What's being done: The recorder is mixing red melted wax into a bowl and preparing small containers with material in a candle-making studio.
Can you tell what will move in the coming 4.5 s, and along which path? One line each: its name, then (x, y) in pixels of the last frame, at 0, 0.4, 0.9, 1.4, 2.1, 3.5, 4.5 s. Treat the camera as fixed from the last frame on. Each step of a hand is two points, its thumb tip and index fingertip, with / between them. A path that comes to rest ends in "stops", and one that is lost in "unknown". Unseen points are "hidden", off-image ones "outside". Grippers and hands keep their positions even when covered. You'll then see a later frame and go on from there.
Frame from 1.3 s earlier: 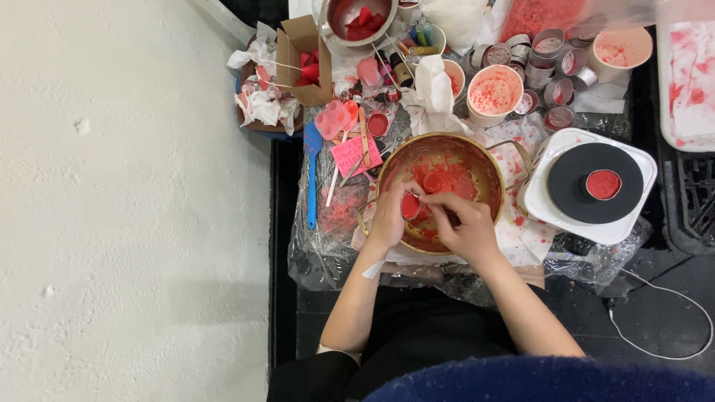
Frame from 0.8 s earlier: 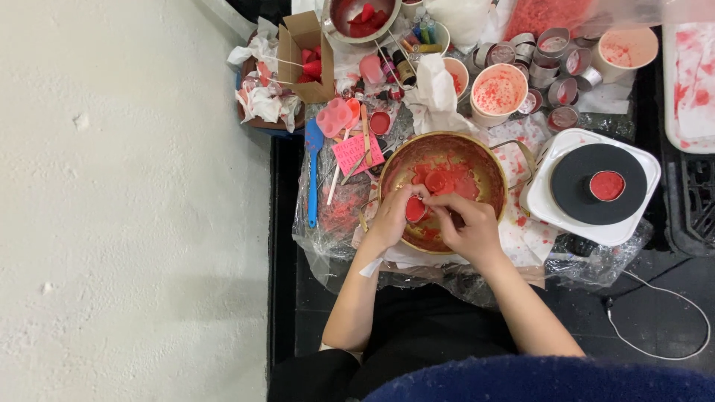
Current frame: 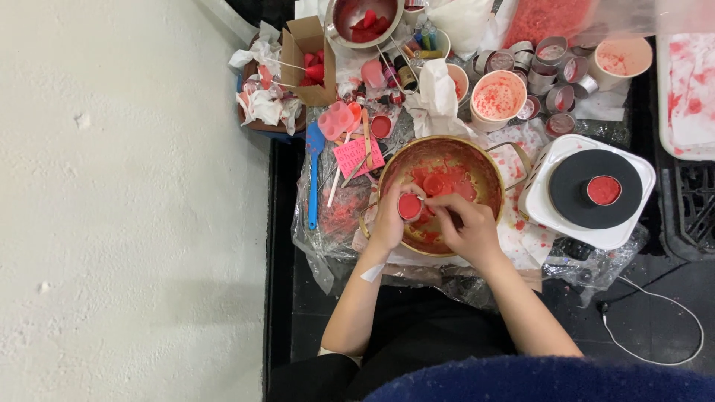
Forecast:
small metal tealight cup with red wax: (409, 205) (416, 209) (417, 212) (419, 210) (427, 212) (425, 204) (420, 199)
left hand: (399, 185)/(422, 200) (409, 191)/(425, 200) (409, 187)/(429, 208) (408, 185)/(432, 203) (422, 191)/(438, 197) (414, 185)/(436, 194) (405, 184)/(425, 190)
right hand: (436, 208)/(432, 202) (437, 207)/(432, 201) (440, 210)/(433, 204) (439, 207)/(435, 202) (437, 202)/(440, 193) (440, 197)/(445, 186) (440, 199)/(435, 192)

